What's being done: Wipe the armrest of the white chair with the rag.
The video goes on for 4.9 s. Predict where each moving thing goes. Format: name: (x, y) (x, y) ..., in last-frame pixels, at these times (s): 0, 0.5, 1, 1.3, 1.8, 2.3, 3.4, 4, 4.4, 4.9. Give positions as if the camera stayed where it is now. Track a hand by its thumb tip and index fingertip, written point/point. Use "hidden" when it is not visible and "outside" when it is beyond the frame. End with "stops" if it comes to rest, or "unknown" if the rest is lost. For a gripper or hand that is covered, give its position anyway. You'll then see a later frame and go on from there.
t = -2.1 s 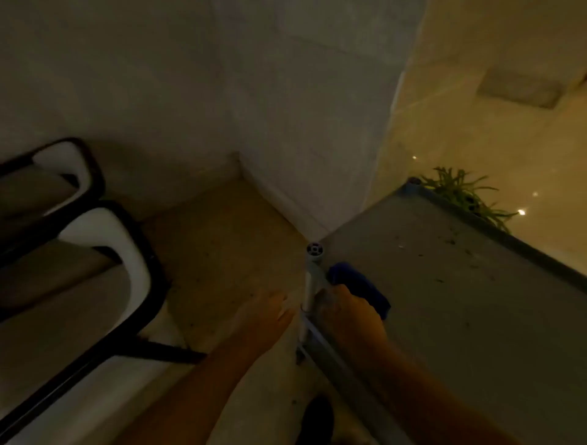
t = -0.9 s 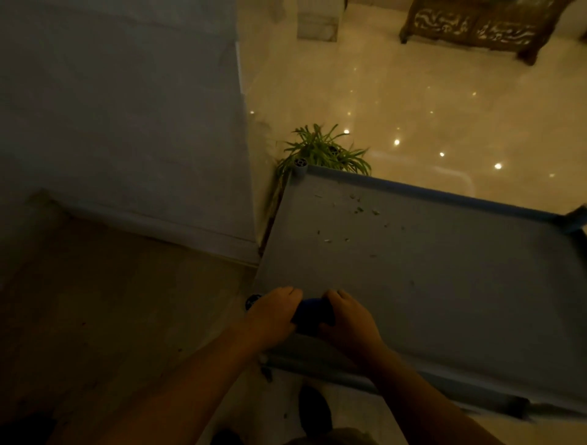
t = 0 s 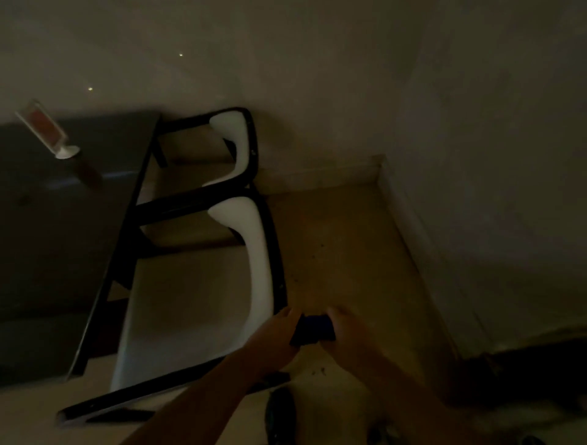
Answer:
dark blue rag: (313, 329) (281, 308) (282, 301) (278, 270) (268, 216) (256, 183) (276, 259) (287, 330) (282, 278) (261, 196)
left hand: (301, 336)/(302, 322) (276, 312)/(268, 303) (274, 303)/(270, 301) (274, 274)/(268, 273) (266, 223)/(260, 220) (251, 183)/(249, 179) (272, 266)/(272, 266) (278, 338)/(283, 335) (284, 284)/(277, 281) (257, 202)/(254, 200)
right hand: (318, 332)/(322, 317) (276, 316)/(287, 300) (280, 299)/(287, 292) (278, 269)/(281, 261) (270, 220)/(273, 212) (254, 175)/(259, 180) (281, 266)/(277, 263) (286, 336)/(285, 335) (281, 282)/(280, 272) (263, 200)/(264, 196)

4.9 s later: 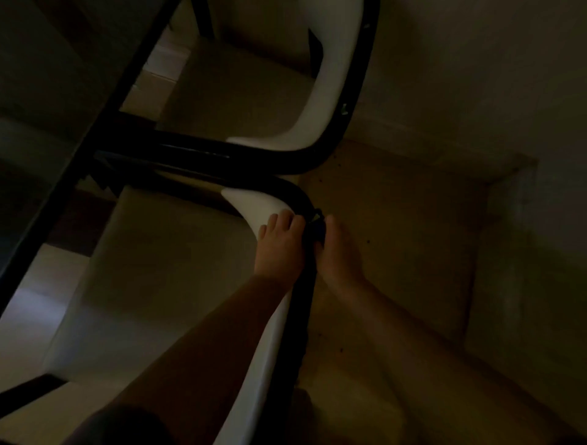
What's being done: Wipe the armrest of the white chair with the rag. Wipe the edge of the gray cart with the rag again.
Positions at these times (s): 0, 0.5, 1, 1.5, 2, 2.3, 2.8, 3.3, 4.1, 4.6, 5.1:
dark blue rag: (314, 231) (313, 206) (362, 170) (346, 142) (356, 83) (374, 34) outside outside (341, 126) (450, 156) outside
left hand: (302, 237)/(299, 226) (301, 206)/(301, 194) (345, 164)/(349, 149) (332, 135)/(329, 126) (344, 84)/(342, 79) (364, 32)/(360, 27) outside outside (334, 125)/(335, 124) (437, 130)/(429, 134) outside
right hand: (314, 235)/(321, 224) (314, 208)/(321, 190) (367, 162)/(366, 156) (343, 142)/(353, 131) (353, 83)/(366, 76) (371, 37)/(384, 30) outside outside (344, 124)/(347, 115) (460, 145)/(467, 132) outside

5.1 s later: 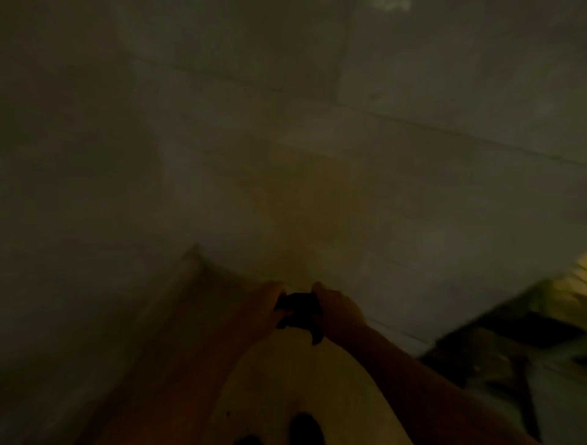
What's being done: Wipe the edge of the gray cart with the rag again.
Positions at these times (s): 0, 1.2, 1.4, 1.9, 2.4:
dark blue rag: (300, 312) outside outside outside outside
left hand: (287, 305)/(282, 303) outside outside outside outside
right hand: (303, 312)/(310, 294) outside outside outside outside

